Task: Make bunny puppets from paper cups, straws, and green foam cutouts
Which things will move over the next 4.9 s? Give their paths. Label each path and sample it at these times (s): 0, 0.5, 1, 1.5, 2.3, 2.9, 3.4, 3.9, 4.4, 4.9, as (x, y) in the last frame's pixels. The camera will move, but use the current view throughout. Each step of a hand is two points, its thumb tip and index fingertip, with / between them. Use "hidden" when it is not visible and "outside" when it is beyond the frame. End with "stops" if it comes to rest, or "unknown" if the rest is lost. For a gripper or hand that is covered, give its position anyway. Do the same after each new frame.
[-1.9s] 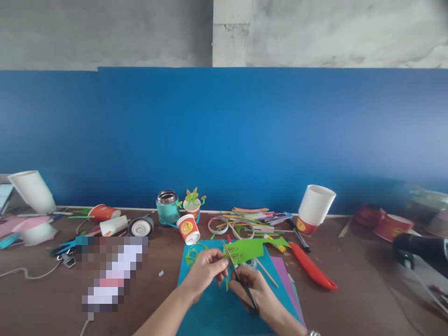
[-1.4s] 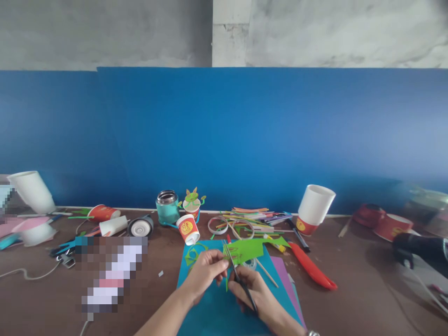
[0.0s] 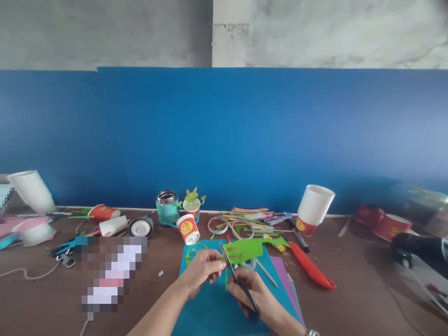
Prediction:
black-handled scissors: (237, 279) (243, 266) (243, 265) (235, 271) stops
small green foam cutout: (225, 260) (212, 265) (211, 271) hidden hidden hidden hidden hidden hidden hidden
small green foam cutout: hidden hidden hidden (224, 247) (228, 255) stops
left hand: (227, 264)/(221, 269) (216, 260)/(213, 267) (218, 256)/(222, 254) (225, 251)/(221, 257) (229, 255)/(222, 263) (230, 257)/(222, 264) (229, 255)/(223, 262) stops
right hand: (226, 283)/(232, 289) (231, 268)/(236, 277) (231, 266)/(235, 273) (226, 274)/(228, 278) stops

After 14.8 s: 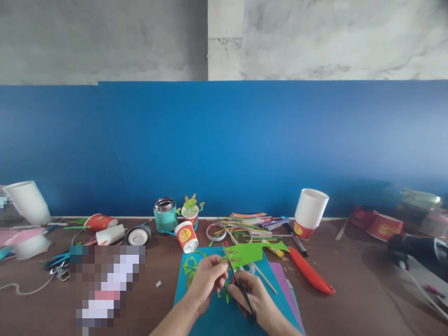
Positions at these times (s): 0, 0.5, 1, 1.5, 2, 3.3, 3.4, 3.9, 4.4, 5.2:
black-handled scissors: (236, 282) (237, 282) (236, 282) (236, 282) (237, 282) (236, 284) (236, 284) (235, 289) (245, 270) (243, 270)
small green foam cutout: (226, 261) (227, 262) (226, 264) (226, 263) (226, 263) (224, 266) (224, 267) (221, 271) hidden hidden
large green foam sheet with drawings: (247, 253) (247, 253) (247, 253) (247, 253) (247, 253) (247, 253) (247, 253) (247, 253) (247, 253) (204, 227)
left hand: (231, 261)/(224, 272) (231, 264)/(224, 272) (229, 265)/(223, 271) (232, 265)/(225, 271) (230, 266)/(223, 272) (227, 270)/(221, 272) (227, 270)/(221, 273) (223, 276)/(219, 276) (219, 257)/(218, 251) (218, 247)/(215, 249)
right hand: (226, 284)/(231, 293) (226, 285)/(231, 292) (225, 287)/(233, 295) (225, 285)/(230, 290) (225, 286)/(233, 294) (224, 291)/(232, 295) (224, 291)/(232, 296) (223, 297)/(231, 302) (234, 269)/(239, 280) (233, 271)/(233, 275)

